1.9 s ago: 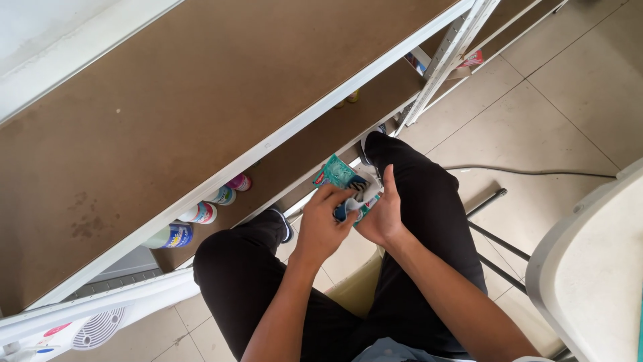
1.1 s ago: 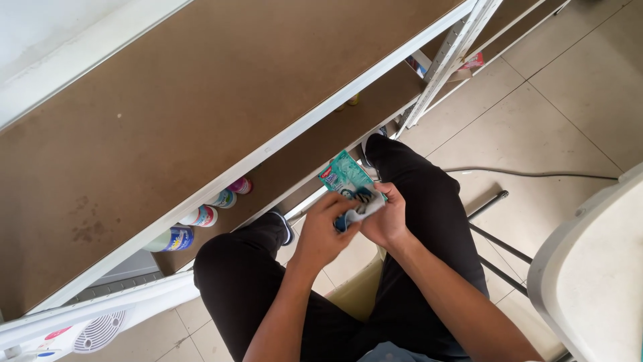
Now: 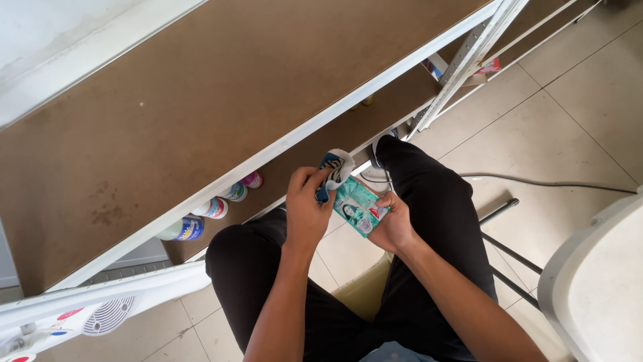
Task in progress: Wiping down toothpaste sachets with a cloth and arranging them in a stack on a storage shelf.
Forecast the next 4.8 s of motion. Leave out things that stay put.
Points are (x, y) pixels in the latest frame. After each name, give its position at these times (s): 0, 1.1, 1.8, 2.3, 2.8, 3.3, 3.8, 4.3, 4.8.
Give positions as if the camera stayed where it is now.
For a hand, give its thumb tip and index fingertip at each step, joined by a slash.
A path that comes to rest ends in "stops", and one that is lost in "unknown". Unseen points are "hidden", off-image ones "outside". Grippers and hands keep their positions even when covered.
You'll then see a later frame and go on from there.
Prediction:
teal and red Colgate sachet: (358, 206) (362, 208) (355, 203) (366, 194) (354, 181) (360, 172) (372, 182) (355, 187) (362, 188)
blue and white striped cloth: (334, 173) (347, 201) (313, 178) (352, 191) (380, 197) (376, 204) (384, 215) (377, 209) (378, 216)
left hand: (334, 192)/(328, 173) (330, 213)/(348, 191) (324, 176)/(322, 176) (358, 203)/(348, 188) (376, 217)/(375, 193) (380, 235)/(391, 210) (372, 234)/(389, 202) (381, 219)/(381, 200) (380, 221)/(379, 208)
right hand: (380, 202)/(350, 185) (384, 198)/(353, 188) (386, 196)/(351, 185) (386, 177)/(360, 176) (404, 176)/(363, 185) (416, 167)/(359, 173) (418, 167)/(360, 170) (402, 174)/(353, 178) (405, 170)/(353, 176)

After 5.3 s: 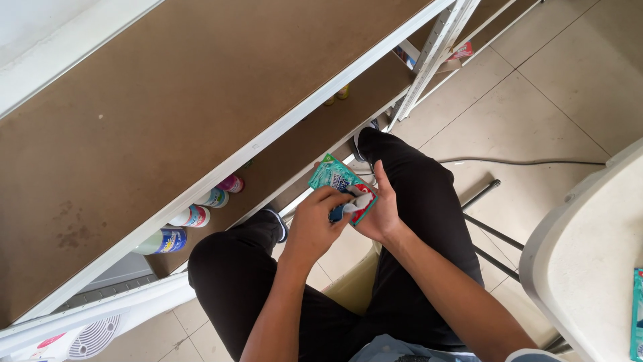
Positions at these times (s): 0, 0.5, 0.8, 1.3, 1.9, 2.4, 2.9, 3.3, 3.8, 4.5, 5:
teal and red Colgate sachet: (345, 184) (345, 182) (354, 180) (360, 171) (358, 175) (359, 177) (358, 184) (363, 207) (369, 205) (378, 200) (366, 191)
blue and white striped cloth: (350, 203) (359, 208) (342, 200) (336, 196) (332, 195) (327, 190) (323, 185) (326, 188) (333, 192) stops
left hand: (352, 214)/(351, 199) (357, 224)/(360, 206) (334, 219)/(347, 193) (342, 223)/(365, 192) (331, 221)/(359, 191) (330, 218)/(349, 180) (331, 212)/(340, 170) (340, 215)/(342, 168) (343, 218)/(346, 172) (351, 216)/(353, 173) (343, 217)/(348, 174)
right hand: (382, 162)/(331, 174) (383, 163)/(333, 170) (378, 174)/(343, 171) (385, 179)/(346, 167) (385, 181)/(344, 160) (385, 181)/(346, 157) (378, 186)/(341, 170) (371, 190)/(335, 173) (371, 191)/(336, 175) (374, 188)/(340, 174) (375, 188)/(341, 173)

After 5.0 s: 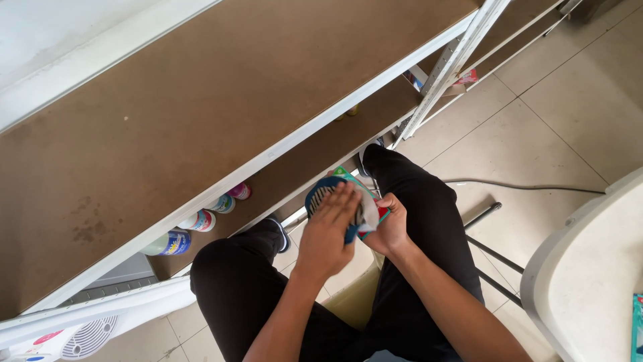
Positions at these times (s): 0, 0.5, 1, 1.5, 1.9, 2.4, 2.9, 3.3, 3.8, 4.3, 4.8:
teal and red Colgate sachet: (371, 204) (367, 200) (363, 218) (364, 218) (371, 215) (337, 173) (373, 201) (375, 202) (367, 191) stops
left hand: (348, 229)/(354, 188) (344, 223)/(351, 188) (344, 222)/(341, 179) (343, 222)/(348, 179) (344, 226)/(359, 189) (355, 234)/(374, 200) (355, 242)/(379, 212) (353, 238)/(376, 210) (350, 232)/(368, 199) (354, 241)/(375, 217) (361, 243)/(377, 209)
right hand: (380, 202)/(347, 185) (379, 200)/(344, 186) (374, 202)/(341, 187) (376, 199)/(341, 185) (377, 198)/(342, 183) (394, 180)/(345, 187) (398, 178)/(349, 187) (398, 177)/(347, 188) (403, 174)/(345, 182) (397, 177)/(350, 182) (388, 184)/(349, 188)

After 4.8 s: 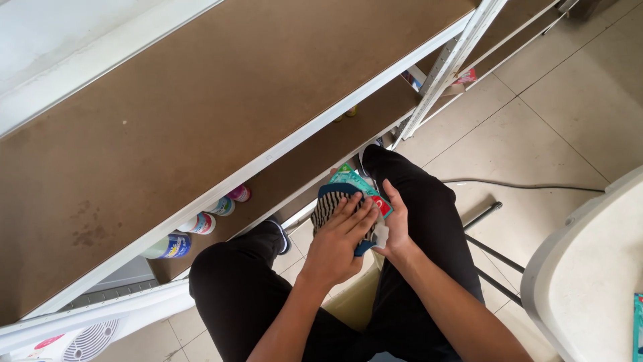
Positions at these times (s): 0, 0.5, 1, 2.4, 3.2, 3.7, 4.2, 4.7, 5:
teal and red Colgate sachet: (364, 188) (363, 187) (372, 215) (362, 187) (363, 194) (363, 196) (364, 222) (368, 221) (362, 195)
blue and white striped cloth: (346, 214) (345, 208) (337, 200) (342, 210) (338, 205) (333, 201) (331, 197) (331, 200) (329, 204)
left hand: (360, 242)/(376, 208) (357, 235)/(370, 199) (351, 225)/(361, 187) (354, 231)/(357, 195) (346, 224)/(347, 190) (347, 224)/(346, 186) (348, 222)/(345, 180) (354, 223)/(351, 182) (343, 227)/(352, 195)
right hand: (387, 183)/(348, 187) (395, 178)/(346, 186) (389, 182)/(346, 181) (383, 197)/(343, 180) (386, 194)/(346, 180) (380, 195)/(343, 183) (372, 201)/(336, 188) (374, 201)/(341, 188) (381, 195)/(343, 184)

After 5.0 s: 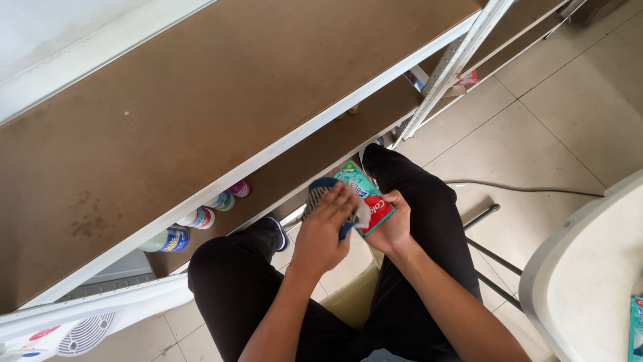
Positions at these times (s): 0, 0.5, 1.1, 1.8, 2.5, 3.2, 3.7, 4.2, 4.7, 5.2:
teal and red Colgate sachet: (365, 195) (366, 194) (367, 192) (368, 191) (354, 184) (367, 209) (367, 221) (376, 216) (370, 214) (371, 196)
blue and white striped cloth: (333, 203) (330, 200) (335, 204) (343, 208) (357, 218) (343, 200) (331, 195) (340, 193) (344, 192) (353, 203)
left hand: (345, 226)/(355, 195) (341, 223)/(355, 195) (349, 229)/(359, 196) (350, 231)/(365, 208) (373, 247)/(385, 208) (373, 221)/(371, 180) (358, 189)/(352, 163) (380, 197)/(359, 162) (376, 197)/(341, 156) (382, 222)/(335, 165)
right hand: (384, 195)/(346, 184) (389, 191)/(350, 180) (389, 193)/(351, 178) (393, 192)/(354, 179) (402, 177)/(350, 180) (393, 187)/(347, 185) (395, 181)/(340, 183) (404, 180)/(350, 176) (404, 179)/(346, 177) (413, 180)/(349, 176)

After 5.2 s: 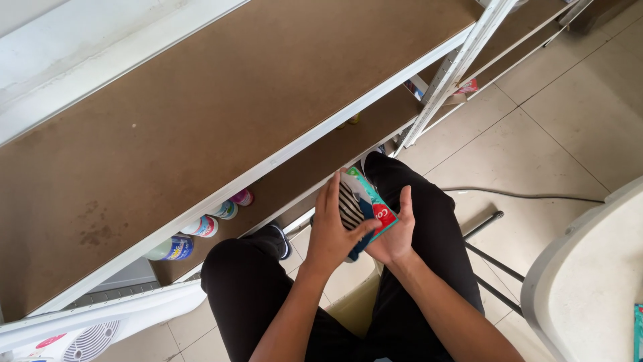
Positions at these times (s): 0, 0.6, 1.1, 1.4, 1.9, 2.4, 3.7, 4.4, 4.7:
teal and red Colgate sachet: (370, 202) (361, 213) (356, 229) (357, 237) (349, 236) (353, 233) (351, 235) (351, 219) (354, 226)
blue and white striped cloth: (352, 209) (336, 219) (317, 223) (327, 237) (305, 231) (326, 241) (308, 252) (323, 233) (327, 239)
left hand: (381, 227)/(334, 172) (340, 202)/(329, 177) (325, 202)/(302, 190) (345, 219)/(324, 203) (291, 204)/(295, 200) (334, 212)/(331, 213) (320, 219)/(321, 221) (320, 201)/(326, 206) (331, 209)/(335, 211)
right hand: (410, 185)/(348, 183) (397, 191)/(347, 193) (382, 193)/(347, 203) (377, 197)/(342, 213) (348, 216)/(355, 221) (345, 211)/(342, 211) (368, 227)/(364, 217) (355, 214)/(355, 206) (352, 214)/(350, 198)

